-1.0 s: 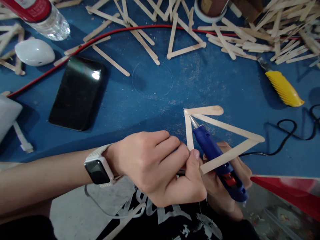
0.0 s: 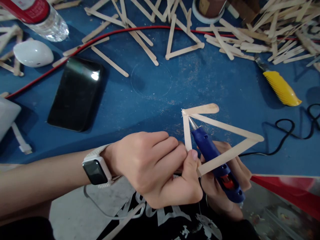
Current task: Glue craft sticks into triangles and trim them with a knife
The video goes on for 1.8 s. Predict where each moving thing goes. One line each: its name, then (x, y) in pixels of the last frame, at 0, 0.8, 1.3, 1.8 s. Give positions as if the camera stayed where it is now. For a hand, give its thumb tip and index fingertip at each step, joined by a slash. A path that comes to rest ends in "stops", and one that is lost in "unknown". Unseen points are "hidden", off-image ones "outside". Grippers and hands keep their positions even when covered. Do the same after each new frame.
craft stick triangle with an extra stick: (214, 137) (215, 138) (219, 145) (208, 120)
left hand: (189, 158)/(177, 164) (188, 159)/(175, 165) (190, 163)/(176, 172) (182, 135)/(188, 135)

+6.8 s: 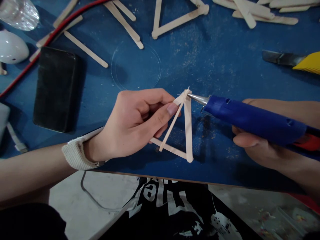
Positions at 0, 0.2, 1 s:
left hand: (191, 116)/(181, 122) (192, 122)/(181, 124) (189, 108)/(178, 122)

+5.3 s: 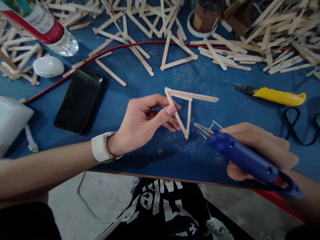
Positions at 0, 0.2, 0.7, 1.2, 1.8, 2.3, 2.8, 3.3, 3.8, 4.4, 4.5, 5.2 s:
craft stick triangle with an extra stick: (185, 107) (190, 110) (191, 114) (191, 116) (192, 116) (193, 117) (193, 117) stops
blue hot glue gun: hidden (229, 155) (219, 147) (218, 148) (218, 147) (220, 146) (220, 146) (221, 148) (221, 148) (225, 149) stops
left hand: (183, 104)/(180, 112) (189, 111)/(185, 118) (196, 127)/(186, 128) (196, 129)/(188, 128) (196, 129)/(188, 128) (195, 131)/(188, 128) (196, 134)/(188, 129) (195, 130)/(187, 130) (197, 133)/(189, 130) (196, 136)/(188, 131) stops

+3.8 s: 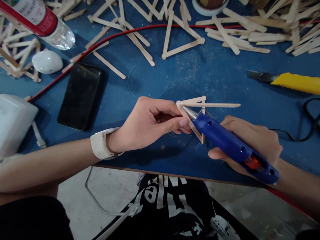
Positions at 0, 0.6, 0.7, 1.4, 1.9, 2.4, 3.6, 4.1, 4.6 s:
craft stick triangle with an extra stick: (198, 111) (198, 112) (197, 112) (196, 111) (196, 111) (195, 110) (199, 110) (197, 107) (195, 105)
blue hot glue gun: (232, 145) (238, 146) (238, 146) (239, 146) (238, 146) (235, 143) (236, 142) (254, 142) (276, 141)
left hand: (203, 128)/(195, 125) (203, 131)/(193, 127) (202, 131)/(193, 127) (201, 133)/(191, 127) (201, 128)/(190, 126) (202, 128)/(191, 126) (202, 123)/(192, 125) (196, 105)/(191, 113) (195, 104)/(189, 112)
right hand: (199, 150)/(214, 142) (201, 147)/(216, 140) (200, 148)/(215, 139) (202, 154)/(217, 140) (202, 156)/(218, 141) (202, 152)/(219, 138) (202, 156)/(218, 139) unknown

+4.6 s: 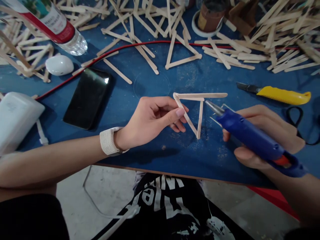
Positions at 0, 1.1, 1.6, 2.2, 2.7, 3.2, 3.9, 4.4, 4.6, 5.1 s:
craft stick triangle with an extra stick: (194, 109) (194, 110) (195, 113) (201, 114) (187, 131) (185, 132) (188, 133) (188, 132) (187, 133) (186, 135)
blue hot glue gun: (258, 139) (239, 127) (247, 124) (312, 115) (260, 88) (256, 92) stops
left hand: (195, 108)/(188, 115) (194, 110)/(189, 117) (193, 114)/(191, 118) (196, 112)/(189, 120) (184, 119)/(170, 128) (180, 121)/(174, 121) (181, 124)/(179, 128) (182, 121)/(177, 127) (183, 123)/(178, 126) (182, 122)/(180, 123)
right hand: (223, 154)/(224, 132) (216, 138)/(221, 136) (232, 137)/(219, 135) unknown

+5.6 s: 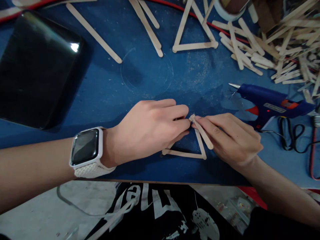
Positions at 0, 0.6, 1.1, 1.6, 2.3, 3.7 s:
craft stick triangle with an extra stick: (189, 141) (196, 141) (196, 146) (203, 155) (202, 156) (203, 161)
left hand: (187, 126)/(181, 127) (189, 114)/(190, 118) (200, 125)/(203, 133) (211, 137)/(206, 141) (204, 133)/(203, 139) (219, 143)/(202, 143)
right hand: (197, 124)/(192, 119) (203, 126)/(201, 122) (200, 133)/(202, 123) (200, 139)/(201, 141) (199, 141)/(200, 142) (197, 155)/(199, 146)

